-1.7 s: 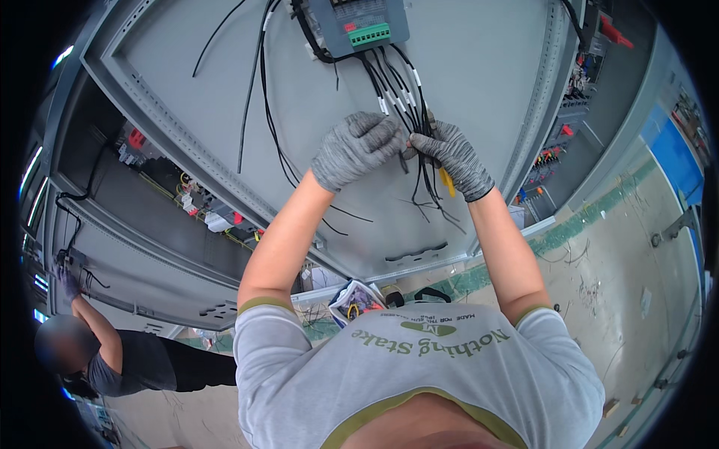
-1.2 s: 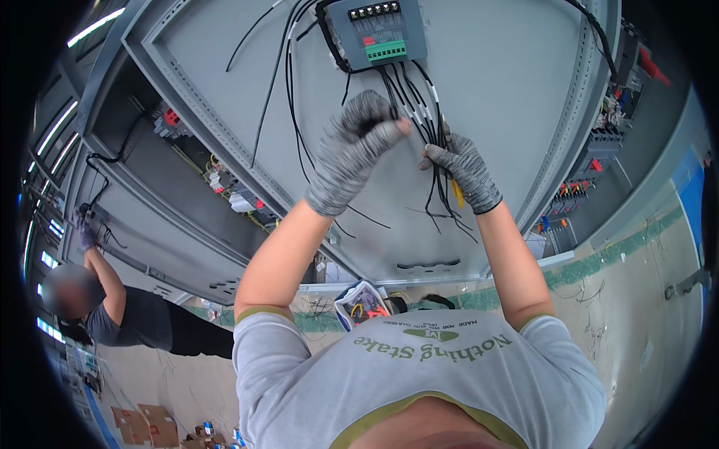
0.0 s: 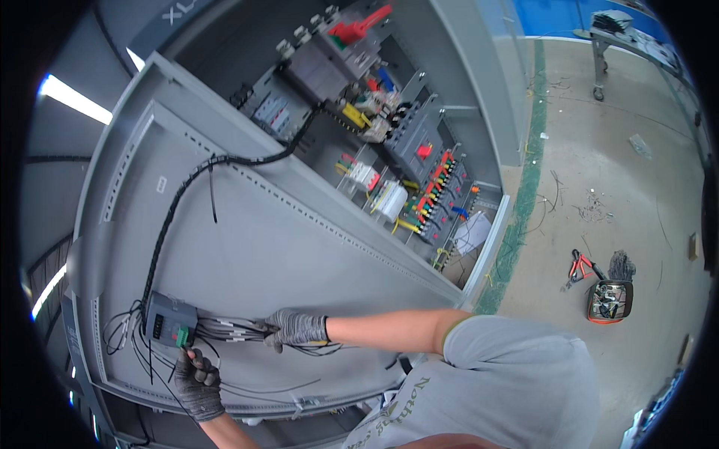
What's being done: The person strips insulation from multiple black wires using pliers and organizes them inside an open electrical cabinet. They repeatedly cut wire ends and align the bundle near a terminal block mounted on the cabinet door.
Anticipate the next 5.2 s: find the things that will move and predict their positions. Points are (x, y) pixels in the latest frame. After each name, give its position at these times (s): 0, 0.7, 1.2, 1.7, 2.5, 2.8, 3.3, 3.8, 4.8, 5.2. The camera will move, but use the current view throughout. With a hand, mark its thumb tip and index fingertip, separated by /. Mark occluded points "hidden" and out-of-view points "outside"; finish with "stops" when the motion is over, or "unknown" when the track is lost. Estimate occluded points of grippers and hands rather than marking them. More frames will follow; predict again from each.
yellow-handled pliers: (290, 335) (293, 303) (292, 310) (294, 311) (299, 321) (294, 312) (297, 317) (296, 299) (297, 311) (294, 311)
bundle of black wires with white labels: (256, 330) (266, 300) (267, 308) (264, 313) (272, 316) (264, 305) (271, 315) (267, 309) stops
left hand: (178, 353)/(190, 355) (186, 306)/(198, 309) (185, 316)/(194, 318) (256, 343)/(256, 334) (271, 326)/(253, 313) (259, 315)/(244, 307) (260, 316)/(262, 303) (257, 316)/(260, 299) (259, 313)/(262, 304) (268, 310)/(271, 300)
right hand: (268, 345)/(266, 342) (270, 310)/(276, 309) (268, 317)/(267, 308) (270, 318)/(268, 312) (278, 327)/(276, 320) (276, 317)/(276, 311) (279, 324)/(281, 317) (280, 309)/(282, 298) (279, 321)/(282, 310) (278, 319)/(279, 311)

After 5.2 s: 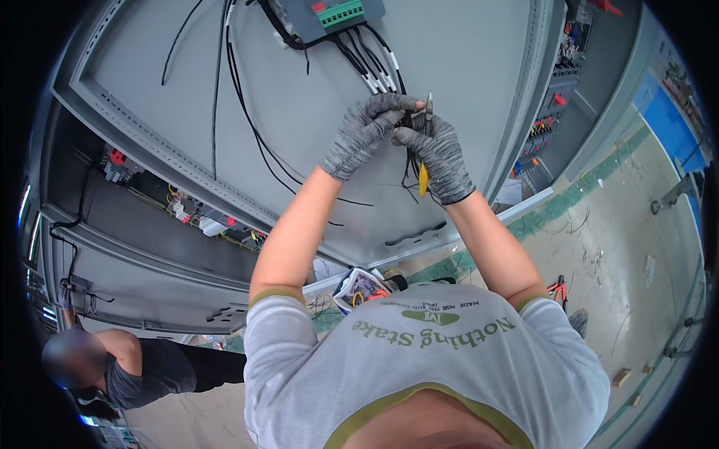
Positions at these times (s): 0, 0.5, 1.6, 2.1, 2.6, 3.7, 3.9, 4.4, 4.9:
yellow-handled pliers: (427, 135) (415, 58) (454, 103) (477, 197) (449, 128) stops
bundle of black wires with white labels: (401, 112) (391, 104) (385, 108) (390, 113) (393, 121) stops
right hand: (399, 132)/(399, 125) (384, 59)/(396, 60) (454, 62)/(440, 71) (462, 207)/(466, 200) (455, 130)/(452, 116) (462, 128)/(444, 110) (462, 133)/(445, 115) (470, 128)/(456, 113) (465, 134)/(450, 117)

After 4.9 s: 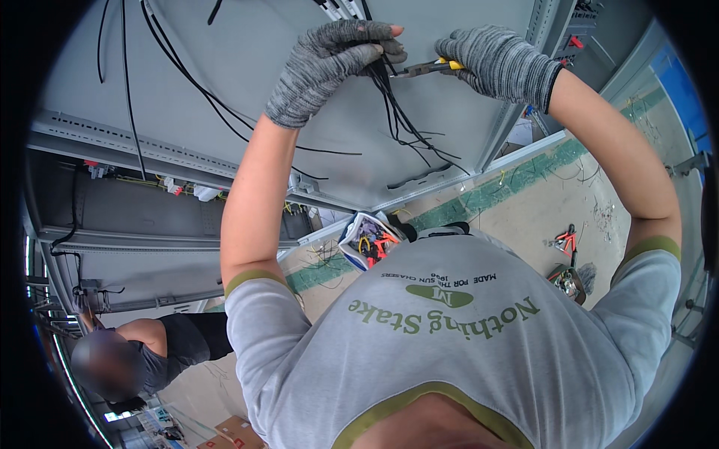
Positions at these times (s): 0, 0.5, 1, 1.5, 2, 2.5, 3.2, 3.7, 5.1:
right hand: (469, 71)/(449, 51) (463, 79)/(459, 63) (460, 74)/(453, 56) (468, 72)/(455, 53) (463, 71)/(452, 55) (465, 82)/(465, 66) (454, 79)/(456, 65) (459, 82)/(460, 68) (467, 84)/(464, 70)

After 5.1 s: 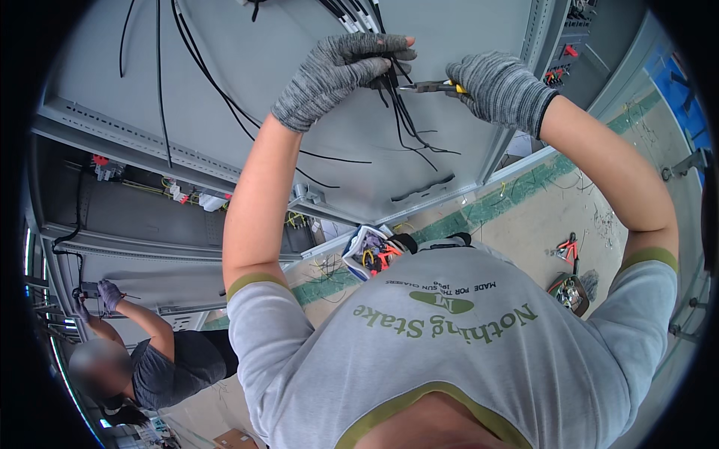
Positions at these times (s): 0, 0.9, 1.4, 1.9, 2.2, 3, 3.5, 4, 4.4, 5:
bundle of black wires with white labels: (386, 67) (386, 64) (386, 63) (388, 62) (388, 61) (388, 56) (389, 53) (389, 53) (383, 44) (383, 45)
right hand: (468, 93)/(465, 80) (452, 100)/(451, 88) (456, 96)/(463, 86) (454, 95)/(454, 81) (462, 91)/(453, 75) (451, 102)/(453, 89) (459, 99)/(449, 81) (450, 97)/(450, 83) (451, 106)/(457, 94) (440, 104)/(449, 91)

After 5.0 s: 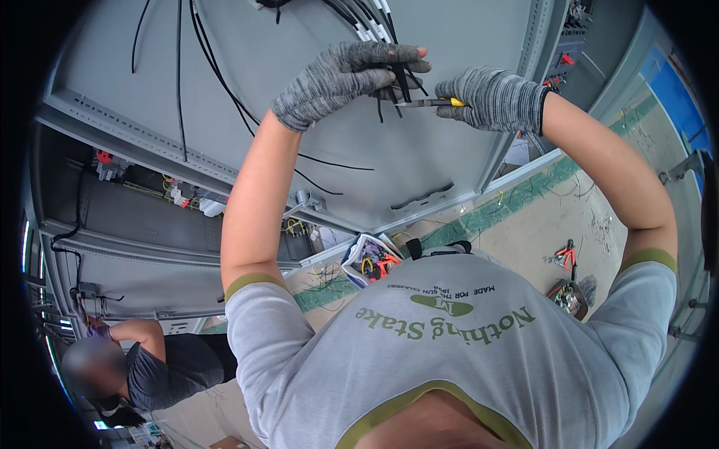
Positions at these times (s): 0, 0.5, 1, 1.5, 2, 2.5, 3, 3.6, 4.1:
yellow-handled pliers: (447, 102) (445, 101) (443, 104) (438, 109) (435, 106) (431, 106) (429, 107) (442, 118) (460, 150)
bundle of black wires with white labels: (389, 54) (386, 50) (387, 50) (388, 48) (385, 47) (381, 45) (377, 42) (364, 46) (363, 45)
left hand: (394, 78)/(419, 52) (394, 77)/(418, 54) (395, 77)/(419, 53) (396, 77)/(421, 52) (397, 76)/(418, 53) (394, 76)/(419, 53) (391, 76)/(415, 54) (384, 80)/(402, 65) (385, 78)/(385, 68)
right hand: (441, 112)/(450, 100) (439, 112)/(452, 104) (439, 118)/(450, 111) (435, 120)/(448, 109) (428, 116)/(447, 108) (423, 115)/(443, 107) (422, 119)/(444, 110) (437, 133)/(449, 121) (439, 157)/(448, 163)

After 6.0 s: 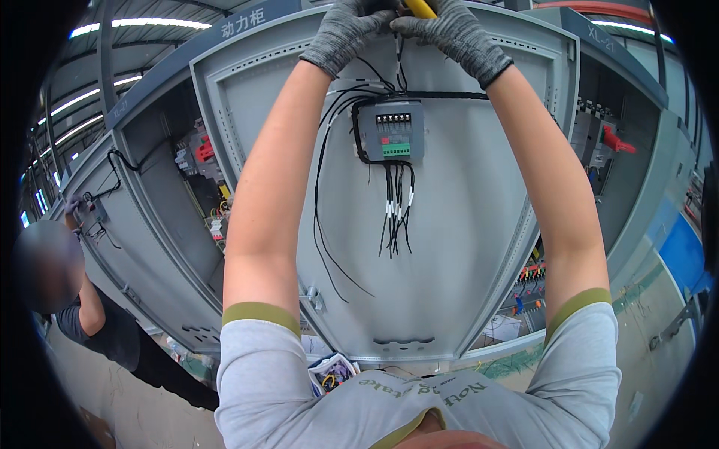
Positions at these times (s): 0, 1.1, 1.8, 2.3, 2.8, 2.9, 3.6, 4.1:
yellow-handled pliers: (418, 7) outside (444, 49) (441, 80) (447, 46) (446, 45) (445, 45) (441, 41)
left hand: (397, 17)/(402, 7) (404, 18)/(409, 14) (408, 16)/(417, 15) stops
right hand: (398, 24)/(407, 9) (397, 1)/outside (424, 62)/(437, 72) (422, 85)/(429, 91) (421, 42)/(436, 67) stops

